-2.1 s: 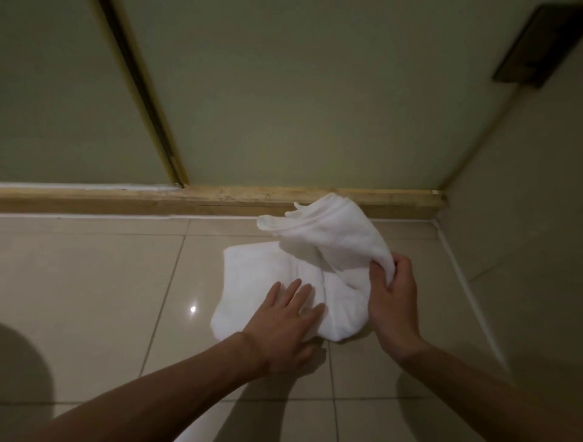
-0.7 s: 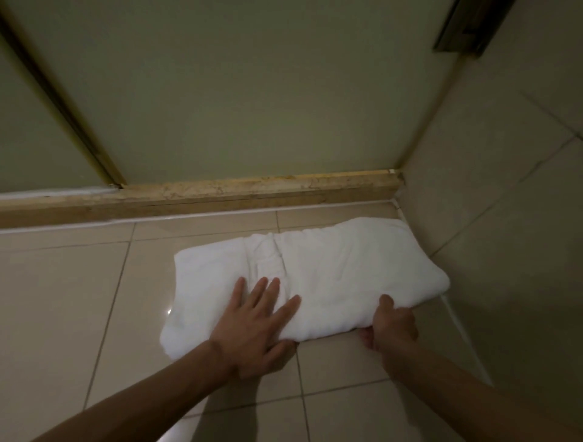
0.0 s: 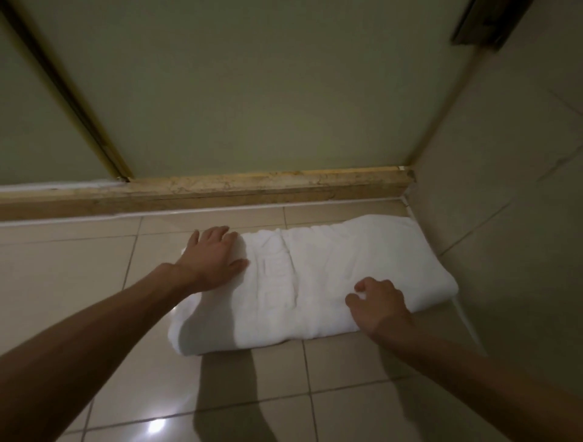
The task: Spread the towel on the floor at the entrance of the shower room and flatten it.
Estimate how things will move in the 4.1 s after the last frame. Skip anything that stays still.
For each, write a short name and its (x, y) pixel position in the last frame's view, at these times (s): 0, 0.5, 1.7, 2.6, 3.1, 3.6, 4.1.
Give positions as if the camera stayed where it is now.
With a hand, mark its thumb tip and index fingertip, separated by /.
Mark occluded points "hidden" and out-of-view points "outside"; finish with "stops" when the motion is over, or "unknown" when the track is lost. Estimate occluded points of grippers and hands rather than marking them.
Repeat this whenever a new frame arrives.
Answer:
white towel: (310, 284) (300, 282) (306, 293) (339, 333) (334, 343) (334, 343) (296, 328)
left hand: (246, 258)/(235, 231) (236, 248)/(225, 254) (343, 368)/(325, 361) (402, 435)/(387, 416) (385, 352)/(381, 348) (320, 330)/(326, 295) (281, 321)/(288, 285)
right hand: (348, 291)/(354, 288) (331, 302)/(340, 269) (382, 244)/(389, 245) (439, 332)/(442, 325) (423, 320)/(447, 300) (360, 320)/(362, 282) (321, 306)/(322, 270)

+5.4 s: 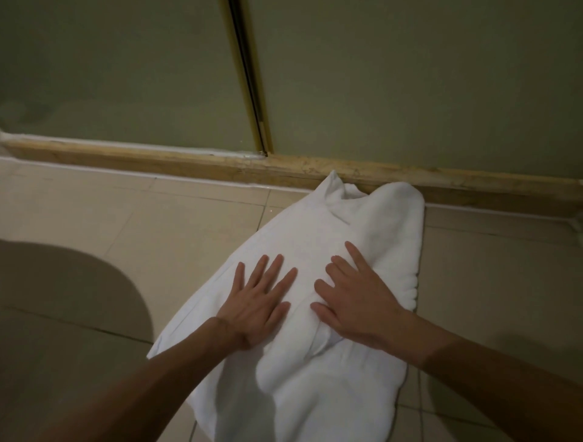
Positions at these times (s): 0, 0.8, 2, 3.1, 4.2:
white towel: (301, 324) (321, 293) (345, 300) (275, 276) (237, 293)
left hand: (288, 300)/(294, 266) (294, 252)/(289, 221) (341, 228)/(338, 233) (185, 196)/(180, 205) (138, 256)/(125, 240)
right hand: (315, 300)/(328, 291) (345, 220)/(340, 189) (464, 186)/(462, 187) (313, 134)/(317, 145) (224, 245)/(218, 221)

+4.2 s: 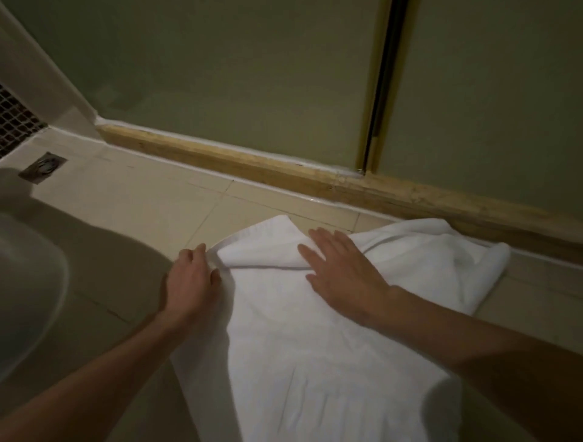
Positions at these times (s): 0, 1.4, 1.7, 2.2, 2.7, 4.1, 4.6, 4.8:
white towel: (314, 333) (317, 332) (326, 337) (320, 324) (315, 326) (325, 324) (345, 326) (341, 322)
left hand: (213, 268)/(201, 248) (298, 301)/(290, 266) (325, 307)/(313, 266) (465, 358)/(455, 290) (447, 350)/(479, 310) (450, 236)/(451, 238) (432, 239)/(402, 210) (423, 265)/(391, 225)
right hand: (308, 274)/(302, 244) (304, 266)/(311, 229) (374, 256)/(369, 239) (508, 282)/(507, 250) (502, 271)/(497, 273) (495, 263)/(487, 249) (552, 303)/(543, 294) (543, 303)/(523, 296)

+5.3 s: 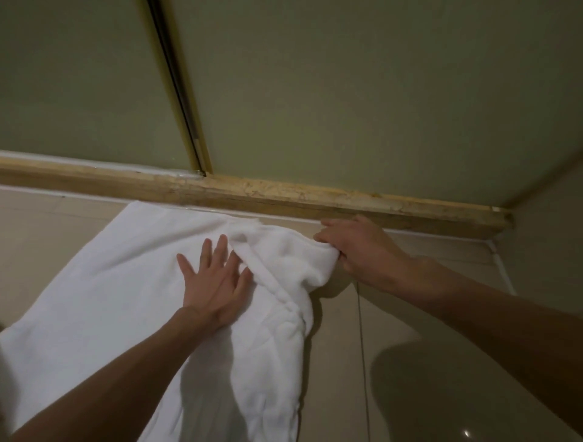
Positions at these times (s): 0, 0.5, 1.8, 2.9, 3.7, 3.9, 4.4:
white towel: (169, 314) (192, 312) (202, 316) (222, 315) (213, 348) (211, 349) (218, 346)
left hand: (249, 267)/(241, 239) (243, 260)/(234, 232) (273, 272)/(266, 243) (273, 274)/(265, 241) (284, 310)/(278, 270) (282, 314)/(278, 276) (278, 314)/(271, 274)
right hand: (334, 253)/(313, 246) (376, 238)/(362, 238) (364, 288)/(362, 274) (450, 302)/(452, 270) (394, 330)/(397, 342) (391, 337)/(398, 336) (455, 360)/(456, 361)

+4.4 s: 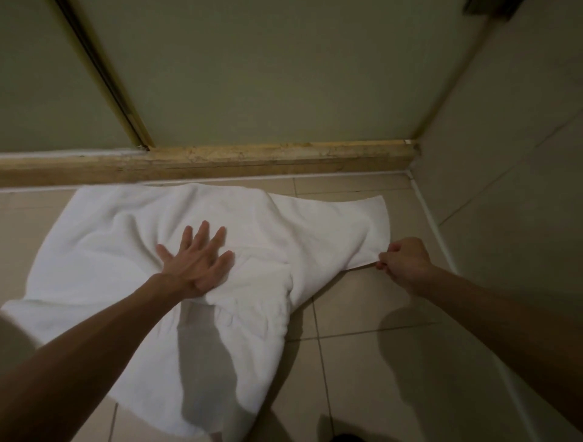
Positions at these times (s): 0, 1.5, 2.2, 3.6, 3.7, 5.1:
white towel: (187, 287) (193, 287) (200, 287) (200, 281) (199, 281) (216, 276)
left hand: (232, 252)/(224, 226) (248, 266)/(242, 237) (249, 270)/(242, 239) (248, 264)/(241, 234) (247, 264)/(240, 235) (307, 259)/(306, 227)
right hand: (379, 262)/(380, 263) (377, 277)/(378, 284) (414, 271)/(410, 283) (383, 281)/(385, 291) (386, 276)/(386, 287) (381, 234)/(386, 215)

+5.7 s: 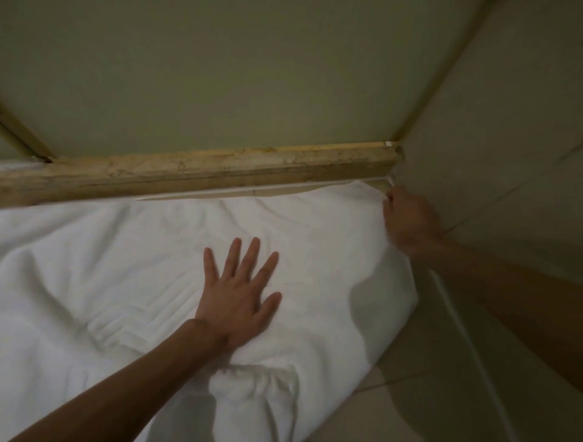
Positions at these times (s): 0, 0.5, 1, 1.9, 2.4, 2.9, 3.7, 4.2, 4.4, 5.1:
white towel: (164, 319) (167, 314) (160, 320) (149, 333) (154, 346) (138, 348) (138, 346) (140, 345) (143, 340) (147, 332)
left hand: (278, 291)/(274, 250) (283, 280)/(278, 242) (302, 302)/(298, 253) (363, 404)/(331, 352) (330, 334)/(324, 339) (296, 295)/(304, 316) (306, 304)/(308, 320) (303, 292)/(309, 277) (292, 321)/(292, 281) (292, 331)/(292, 285)
right hand: (388, 195)/(392, 199) (383, 201)/(387, 204) (394, 244)/(393, 255) (393, 343)/(389, 321) (364, 363)/(368, 336) (320, 333)/(314, 334) (322, 322)/(324, 345) (344, 317)/(356, 348) (344, 321)/(342, 336) (345, 303)/(348, 286)

